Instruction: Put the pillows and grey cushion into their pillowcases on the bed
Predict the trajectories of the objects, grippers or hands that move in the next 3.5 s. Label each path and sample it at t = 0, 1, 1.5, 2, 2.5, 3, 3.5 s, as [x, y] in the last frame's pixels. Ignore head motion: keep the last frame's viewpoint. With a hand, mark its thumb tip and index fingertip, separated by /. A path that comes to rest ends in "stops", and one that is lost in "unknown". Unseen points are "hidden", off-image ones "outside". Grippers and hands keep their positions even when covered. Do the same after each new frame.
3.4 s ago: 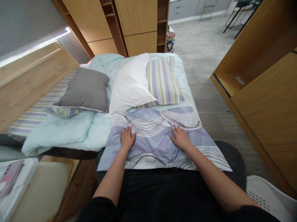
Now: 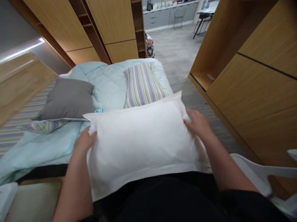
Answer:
white pillowcase: [143, 143] [139, 140] [138, 135] [134, 138] [134, 125] [133, 134] [129, 138]
square white pillow insert: hidden hidden hidden hidden [147, 164] [171, 184] [186, 185]
left hand: [94, 129]/[90, 127] [166, 144]/[162, 145] [191, 162]/[188, 159] unknown
right hand: [185, 119]/[185, 113] [180, 156]/[188, 159] [182, 163]/[187, 170] [198, 150]/[196, 147] [183, 133]/[186, 140] [183, 119]/[174, 121] [186, 118]/[176, 121]

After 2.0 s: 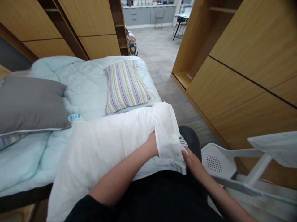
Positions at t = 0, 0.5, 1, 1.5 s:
white pillowcase: [116, 148] [115, 133] [114, 144] [108, 150]
square white pillow insert: hidden [127, 185] [156, 199] [171, 196]
right hand: [182, 151]/[180, 147] [167, 134]/[171, 141] [166, 121]/[159, 124] [168, 122]/[160, 125]

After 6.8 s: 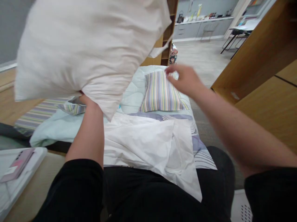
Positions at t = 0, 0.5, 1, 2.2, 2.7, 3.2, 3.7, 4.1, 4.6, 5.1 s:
white pillowcase: [151, 147] [149, 144] [147, 146] [155, 142] [156, 147] [158, 138] [159, 130] [155, 147] [158, 148] [151, 150]
right hand: [169, 74]/[167, 71] [188, 139]/[192, 136] [184, 148]/[187, 150] [215, 142]/[212, 140] [225, 165]/[225, 164] unknown

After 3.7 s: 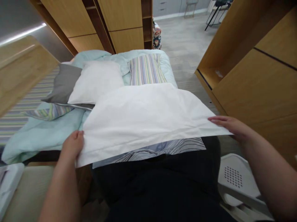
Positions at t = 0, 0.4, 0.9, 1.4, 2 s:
white pillowcase: [148, 120] [146, 138] [149, 138] [144, 140] hidden
right hand: [210, 121]/[208, 120] [204, 148]/[201, 144] [204, 142]/[202, 137] [172, 117]/[171, 112] unknown

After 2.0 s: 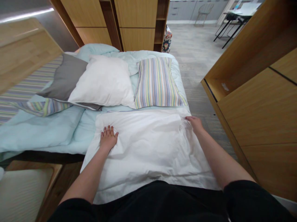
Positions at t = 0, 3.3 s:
striped pillowcase: [156, 84] [149, 147]
left hand: [117, 133]/[111, 127] [88, 138]/[86, 137]

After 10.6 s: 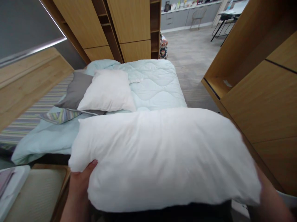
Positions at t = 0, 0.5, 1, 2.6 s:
striped pillowcase: [95, 158] [95, 158] [95, 158] [137, 150]
long white pillow insert: [162, 157] [170, 136] [159, 56] [161, 74]
left hand: [100, 153]/[94, 148] [108, 118]/[107, 121] [120, 95]/[119, 93] [62, 144]/[76, 140]

